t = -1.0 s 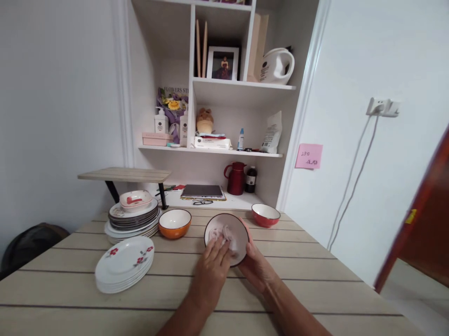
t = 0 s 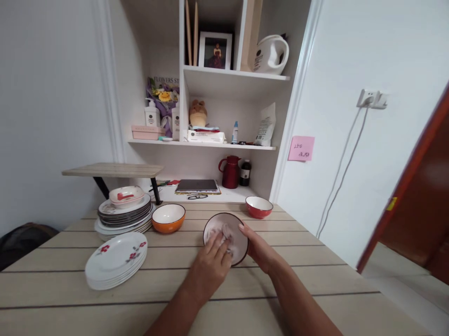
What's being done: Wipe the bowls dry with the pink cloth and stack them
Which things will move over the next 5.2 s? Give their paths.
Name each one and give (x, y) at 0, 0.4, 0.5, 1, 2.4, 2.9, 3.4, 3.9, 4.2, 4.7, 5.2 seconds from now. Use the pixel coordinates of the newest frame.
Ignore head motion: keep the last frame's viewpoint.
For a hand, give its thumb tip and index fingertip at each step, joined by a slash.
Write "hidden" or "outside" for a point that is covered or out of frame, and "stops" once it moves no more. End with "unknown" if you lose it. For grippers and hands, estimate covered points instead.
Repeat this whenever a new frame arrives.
orange bowl with white interior: (226, 238) (205, 231) (207, 233) (227, 237) (210, 231) (231, 238) (216, 230) (210, 230) (227, 234) (206, 227) (229, 238)
pink cloth: (222, 234) (205, 229) (208, 229) (222, 234) (211, 231) (226, 235) (216, 230) (212, 230) (229, 234) (206, 227) (229, 235)
left hand: (227, 254)/(229, 256) (215, 247)/(219, 233) (221, 250)/(226, 235) (227, 255)/(231, 254) (223, 251)/(226, 240) (231, 258)/(233, 257) (221, 250)/(228, 242) (220, 249)/(227, 234) (233, 260)/(238, 250) (215, 247)/(220, 236) (234, 259)/(238, 254)
right hand: (238, 225)/(229, 218) (213, 241)/(219, 216) (218, 233)/(220, 217) (239, 225)/(233, 215) (220, 233)/(220, 219) (241, 224)/(232, 217) (227, 233)/(237, 212) (217, 239)/(223, 218) (237, 222)/(231, 217) (224, 240)/(224, 213) (239, 224)/(231, 221)

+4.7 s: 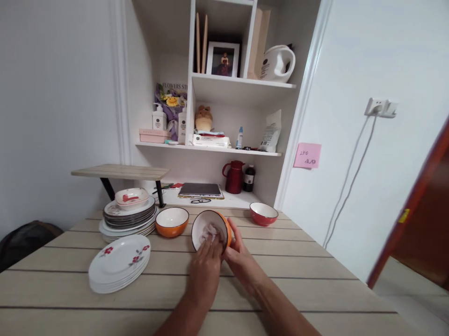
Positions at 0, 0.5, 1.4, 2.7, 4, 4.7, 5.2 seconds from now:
orange bowl with white interior: (211, 232) (234, 245) (230, 245) (230, 244) (234, 248) (213, 236) (235, 246)
pink cloth: (210, 232) (234, 242) (230, 244) (225, 240) (231, 244) (214, 235) (228, 240)
left hand: (219, 253)/(225, 242) (239, 268)/(243, 262) (236, 267)/(239, 264) (229, 261)/(232, 260) (231, 265)/(236, 263) (222, 257)/(229, 245) (233, 263)/(236, 259)
right hand: (229, 247)/(229, 219) (245, 231)/(236, 228) (240, 229)/(234, 226) (245, 234)/(236, 222) (243, 232)/(234, 228) (226, 245)/(221, 227) (244, 234)/(237, 224)

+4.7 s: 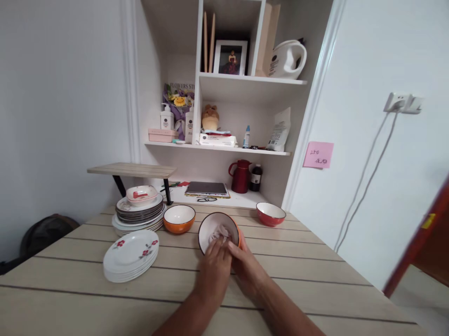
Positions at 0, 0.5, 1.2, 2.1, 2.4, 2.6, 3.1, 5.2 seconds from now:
orange bowl with white interior: (219, 234) (241, 245) (230, 237) (239, 241) (238, 244) (249, 231) (244, 235) (232, 247)
pink cloth: (219, 233) (233, 239) (224, 232) (235, 239) (230, 246) (244, 268) (213, 229) (220, 256)
left hand: (227, 255)/(234, 243) (238, 261)/(241, 257) (224, 255)/(235, 251) (234, 266)/(248, 254) (224, 261)/(238, 250) (242, 276)/(245, 257) (217, 233)/(215, 224) (212, 253)/(218, 244)
right hand: (231, 243)/(227, 226) (249, 233)/(242, 223) (246, 238)/(244, 217) (247, 238)/(243, 221) (248, 238)/(250, 220) (259, 234)/(264, 218) (249, 233)/(246, 232) (246, 256)/(231, 233)

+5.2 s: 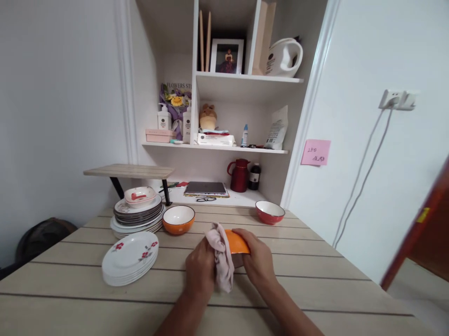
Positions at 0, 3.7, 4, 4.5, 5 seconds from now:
orange bowl with white interior: (233, 246) (232, 241) (230, 242) (227, 239) (225, 238)
pink cloth: (221, 256) (209, 253) (197, 251) (195, 250) (198, 246)
left hand: (212, 252)/(218, 244) (214, 250)/(209, 241) (209, 242)/(209, 234) (207, 241)/(204, 233) (203, 244)/(204, 241)
right hand: (246, 255)/(232, 232) (248, 246)/(239, 232) (237, 236)/(233, 237) (229, 238)/(226, 242) (239, 235)/(235, 235)

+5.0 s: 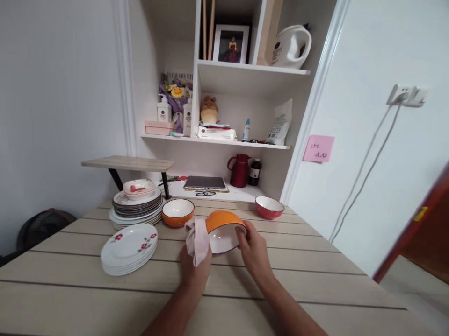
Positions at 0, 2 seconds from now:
left hand: (202, 236)/(204, 234) (211, 233)/(209, 225)

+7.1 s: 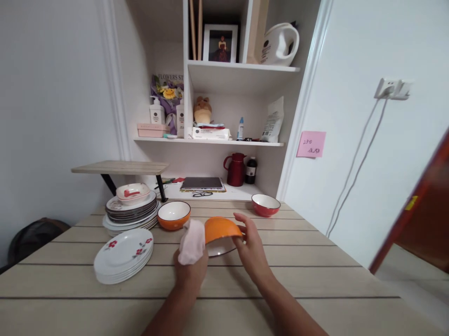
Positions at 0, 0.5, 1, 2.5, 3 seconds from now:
orange bowl with white interior: (221, 235) (229, 239) (224, 240) (230, 233) (228, 236)
pink cloth: hidden (196, 243) (188, 244) (194, 232) (218, 232)
right hand: (234, 237)/(234, 217) (244, 240)/(235, 222) (234, 233)/(232, 226) (239, 234)/(237, 224) (234, 236)/(231, 228)

